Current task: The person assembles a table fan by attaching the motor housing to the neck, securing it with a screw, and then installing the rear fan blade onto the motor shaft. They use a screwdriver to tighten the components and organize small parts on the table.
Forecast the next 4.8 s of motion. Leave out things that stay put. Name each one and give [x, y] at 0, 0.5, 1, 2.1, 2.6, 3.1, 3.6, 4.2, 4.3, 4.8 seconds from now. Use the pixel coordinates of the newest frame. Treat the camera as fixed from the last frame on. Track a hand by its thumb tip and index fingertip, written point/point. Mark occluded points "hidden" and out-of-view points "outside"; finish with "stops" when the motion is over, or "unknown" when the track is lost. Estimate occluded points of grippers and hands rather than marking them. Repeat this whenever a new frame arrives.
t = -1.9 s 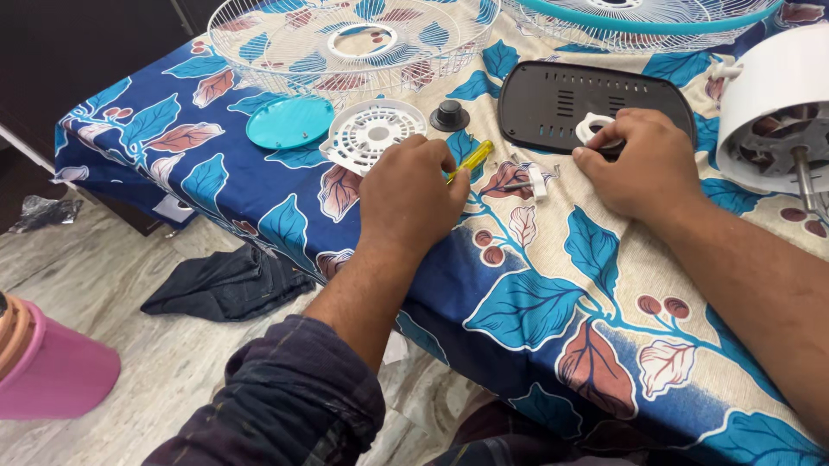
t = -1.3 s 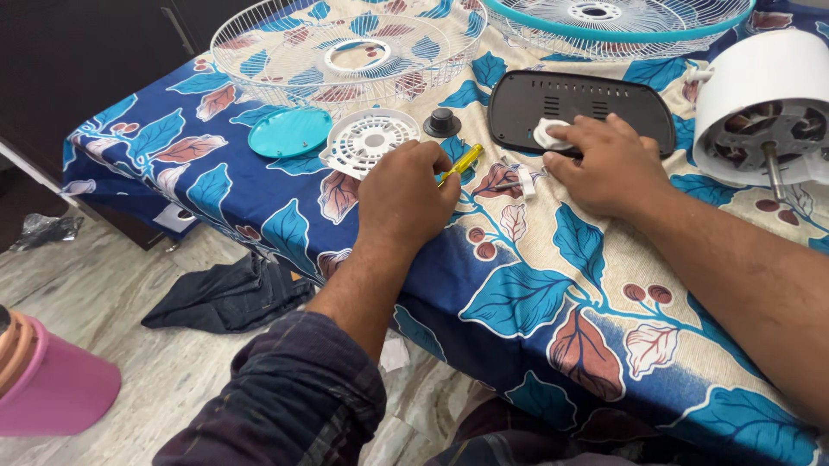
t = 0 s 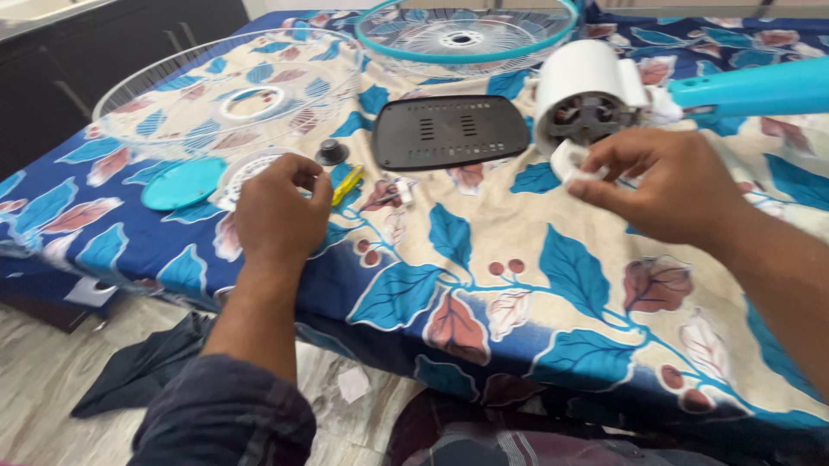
white plastic ring nut: [571, 162] [493, 184] [449, 126] hidden hidden hidden [490, 130] stops
white perforated motor cover: [249, 176] [249, 176] [249, 176] [487, 126] [534, 136] [539, 140] [560, 154] [583, 159] [597, 155] [626, 186]
left hand: [327, 177]/[317, 175] [497, 184]/[499, 198] [428, 133]/[415, 123] [433, 93]/[432, 94] [489, 116]/[504, 118] [490, 125]/[504, 125] [509, 126]/[519, 131] [542, 119]/[540, 117] [544, 118]/[539, 115] [602, 166]/[594, 133]
right hand: [571, 194]/[584, 168] [532, 244]/[529, 173] [531, 248]/[533, 229] [645, 133]/[679, 118] [654, 135]/[666, 105] [618, 163]/[623, 143] [608, 177]/[613, 146] [616, 159]/[609, 143] [628, 154]/[621, 140] [670, 145]/[636, 128]

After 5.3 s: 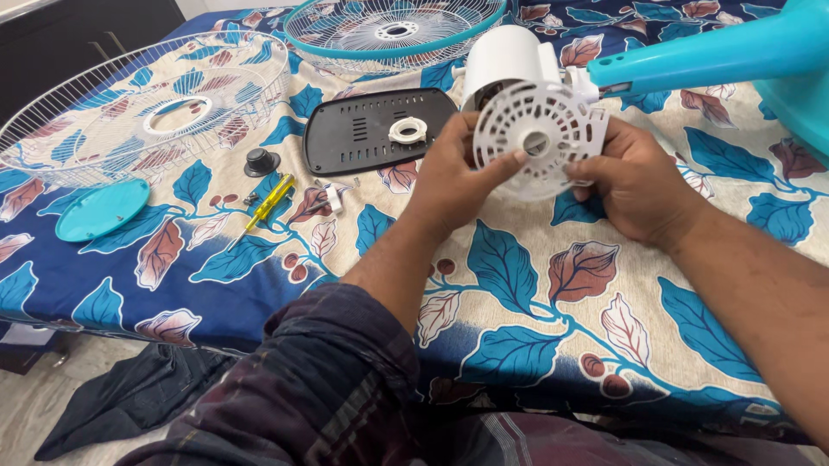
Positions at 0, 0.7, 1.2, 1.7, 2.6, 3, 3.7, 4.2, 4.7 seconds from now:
white perforated motor cover: [536, 141] [525, 138] [548, 132] [531, 128] [515, 110] [510, 118] [516, 123] [518, 118] [531, 112]
fan body with white motor housing and teal stand: [508, 60] [508, 60] [508, 60] [508, 60] [491, 49] [497, 52] [508, 55] [508, 55] [522, 51]
left hand: [517, 163]/[497, 124] [491, 140]/[474, 109] [427, 90]/[489, 122] [513, 135]/[495, 96] [500, 115]/[497, 109] [487, 123]/[453, 106] [480, 131]/[453, 105] [493, 126]/[453, 110] [510, 110]/[477, 104]
right hand: [573, 166]/[561, 138] [557, 155]/[565, 131] [590, 146]/[585, 119] [561, 139]/[567, 126] [597, 84]/[512, 97] [552, 116]/[509, 106] [546, 130]/[581, 70] [551, 124]/[561, 104] [561, 120]/[572, 111]

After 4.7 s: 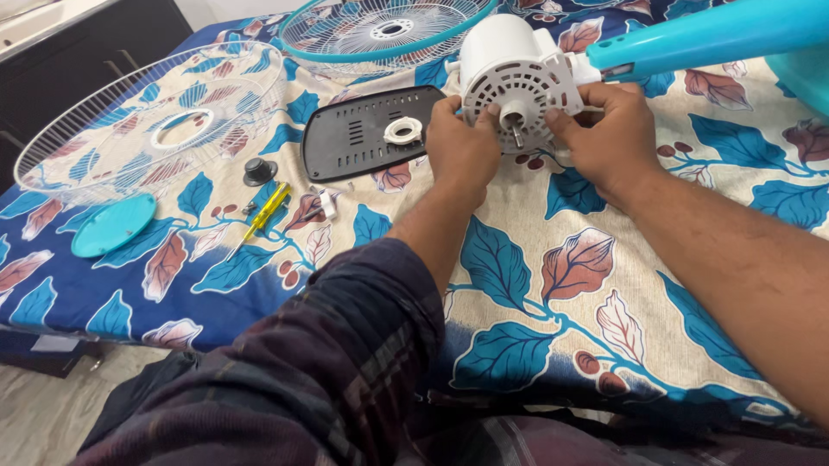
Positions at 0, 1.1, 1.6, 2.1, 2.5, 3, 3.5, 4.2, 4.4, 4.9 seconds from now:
white perforated motor cover: [517, 107] [544, 73] [549, 69] [552, 69] [546, 82] [541, 96] [545, 97] [540, 92] [542, 85] [564, 77]
fan body with white motor housing and teal stand: [503, 45] [504, 32] [507, 31] [509, 34] [505, 44] [505, 51] [505, 59] [484, 79] [483, 75] [495, 79]
left hand: [494, 106]/[462, 102] [515, 97]/[480, 66] [510, 88]/[485, 69] [512, 84]/[489, 76] [506, 88]/[483, 79] [509, 98]/[496, 49] [509, 96]/[501, 55] [498, 85]/[492, 66] [500, 82]/[487, 62] [521, 73]/[494, 58]
right hand: [546, 114]/[559, 103] [579, 84]/[599, 88] [586, 80]/[604, 88] [591, 70]/[600, 89] [582, 81]/[600, 44] [583, 88]/[590, 54] [584, 76]/[607, 84] [593, 52]/[564, 61] [601, 51]/[577, 59] [614, 40]/[586, 49]

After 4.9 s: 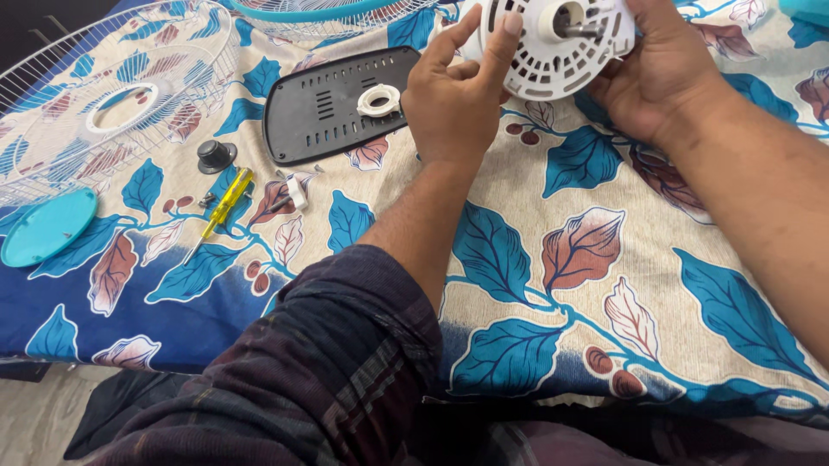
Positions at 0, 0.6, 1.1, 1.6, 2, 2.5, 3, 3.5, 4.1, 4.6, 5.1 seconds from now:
white perforated motor cover: [562, 32] [567, 22] [557, 7] [565, 13] [549, 10] [550, 32] [564, 51] [555, 58] [558, 32] [555, 31] outside
fan body with white motor housing and teal stand: [479, 36] [485, 32] [480, 13] [484, 35] [472, 31] [471, 33] [484, 35] [475, 39] [483, 33] [479, 23] [473, 4]
left hand: [512, 28]/[478, 10] [524, 43]/outside [501, 38]/outside [513, 43]/outside [499, 34]/outside [488, 16]/outside [502, 29]/[488, 4] [481, 20]/[484, 20] [487, 35]/outside [461, 41]/[504, 35] [465, 11]/[493, 22]
right hand: outside outside outside outside outside/[591, 4] [615, 15]/[577, 15] outside outside outside outside unknown

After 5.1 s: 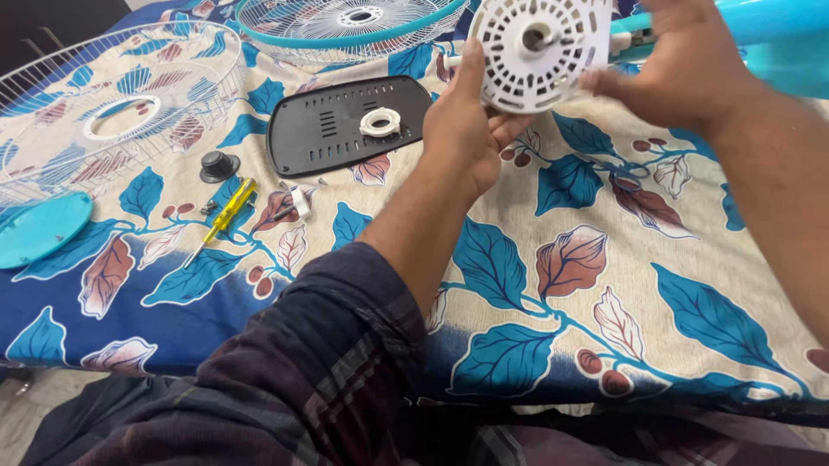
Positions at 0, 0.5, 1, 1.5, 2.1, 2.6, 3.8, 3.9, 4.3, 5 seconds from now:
white perforated motor cover: [539, 43] outside outside [557, 9] [572, 7] [583, 26] [591, 38] [592, 43] [592, 78] [554, 92]
fan body with white motor housing and teal stand: [482, 45] [530, 60] [540, 64] [542, 75] [551, 92] [552, 103] [537, 69] [540, 70] [516, 67] [553, 46]
left hand: [476, 51]/[497, 62] [475, 3]/[481, 55] outside/[502, 5] [498, 2]/[506, 3] [502, 25]/[498, 32] [511, 8]/[501, 45] [518, 18]/[501, 35] [519, 18]/[491, 34] [520, 46]/[507, 74] [502, 68]/[498, 53]

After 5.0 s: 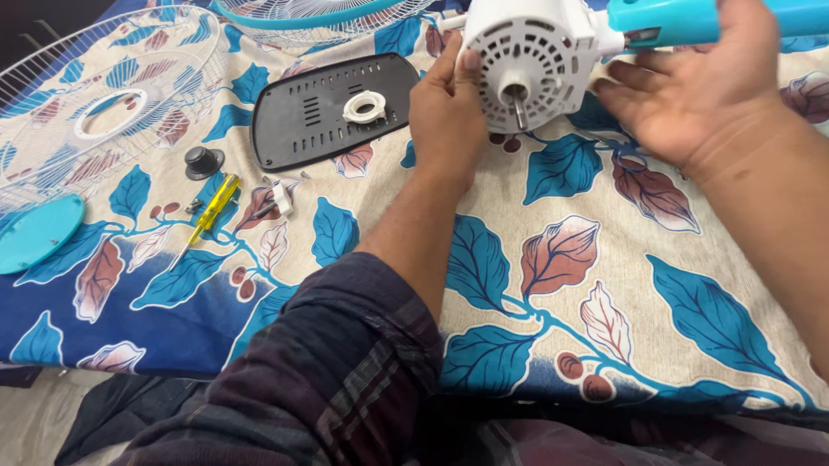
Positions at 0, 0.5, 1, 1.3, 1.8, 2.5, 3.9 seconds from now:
white perforated motor cover: [523, 75] [515, 85] [481, 97] stops
fan body with white motor housing and teal stand: [525, 21] [514, 15] [481, 21] stops
left hand: [471, 48]/[469, 30] [460, 64]/[449, 43] outside outside [389, 185]/[358, 143] [401, 247]/[364, 188] [121, 221]/[153, 220]
right hand: outside/[628, 35] [743, 18]/[685, 50] outside/[639, 20] [588, 46]/[395, 128] [595, 124]/[598, 101] [620, 170]/[646, 153] [318, 229]/[314, 167]

